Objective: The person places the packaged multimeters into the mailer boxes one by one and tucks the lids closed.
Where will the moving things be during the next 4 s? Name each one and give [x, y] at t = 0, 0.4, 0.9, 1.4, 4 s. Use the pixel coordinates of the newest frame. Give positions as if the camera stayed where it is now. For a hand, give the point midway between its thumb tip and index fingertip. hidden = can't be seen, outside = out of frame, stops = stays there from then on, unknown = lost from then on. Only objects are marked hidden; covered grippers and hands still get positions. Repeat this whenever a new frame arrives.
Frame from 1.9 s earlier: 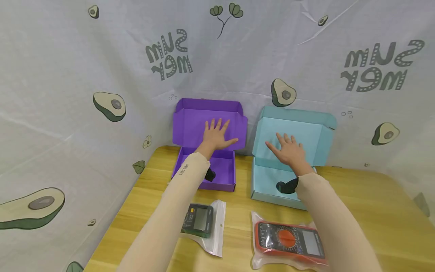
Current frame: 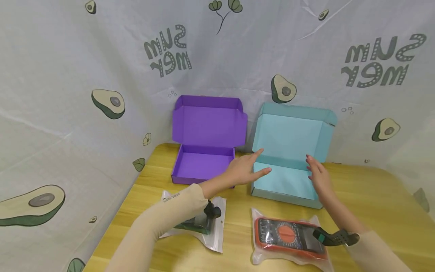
left hand: [276, 159] [286, 177] [290, 196] [294, 218] [294, 238]
right hand: [319, 156] [322, 163] [328, 177] [337, 184] [334, 192]

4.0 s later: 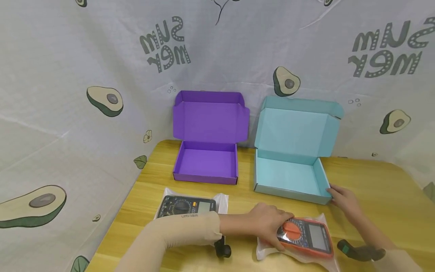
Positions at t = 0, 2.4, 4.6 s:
orange multimeter in plastic bag: [296, 234] [294, 172] [288, 173]
left hand: [298, 235] [296, 174] [293, 173]

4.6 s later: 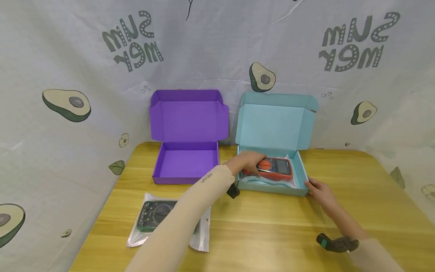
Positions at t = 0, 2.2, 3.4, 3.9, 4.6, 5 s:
light blue mailer box: [272, 150] [273, 150] [275, 158] [276, 164] [275, 168] [275, 171]
left hand: [274, 168] [244, 127] [247, 139] [248, 144] [252, 151] [251, 160]
right hand: [316, 180] [325, 131] [330, 150] [333, 153] [334, 160] [325, 172]

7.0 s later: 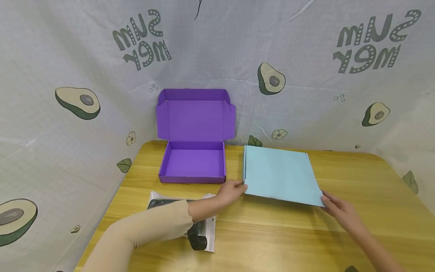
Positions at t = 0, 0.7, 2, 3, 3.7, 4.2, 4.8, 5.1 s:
left hand: [254, 185] [254, 186] [255, 189] [259, 182] [256, 193] [256, 192] [256, 195] [254, 190]
right hand: [332, 197] [331, 199] [331, 201] [322, 194] [329, 202] stops

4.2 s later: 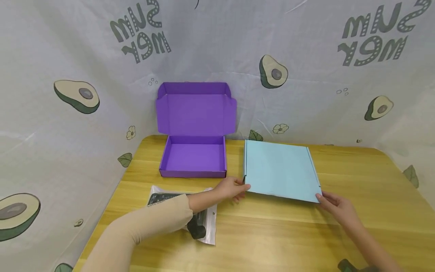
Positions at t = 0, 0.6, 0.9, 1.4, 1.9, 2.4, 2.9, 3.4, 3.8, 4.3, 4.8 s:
left hand: [257, 187] [257, 189] [255, 184] [254, 184] [257, 162] stops
right hand: [329, 196] [330, 197] [330, 197] [329, 197] [320, 184] [318, 184] [318, 185] [318, 187] [318, 187] [316, 186] [321, 186]

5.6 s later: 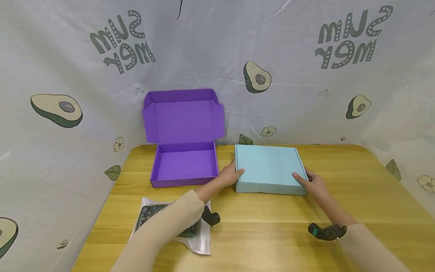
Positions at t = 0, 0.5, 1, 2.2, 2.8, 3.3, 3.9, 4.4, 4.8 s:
left hand: [247, 163] [254, 175] [251, 178] [251, 176] [252, 176] [257, 166] [230, 160] [204, 160] [201, 172]

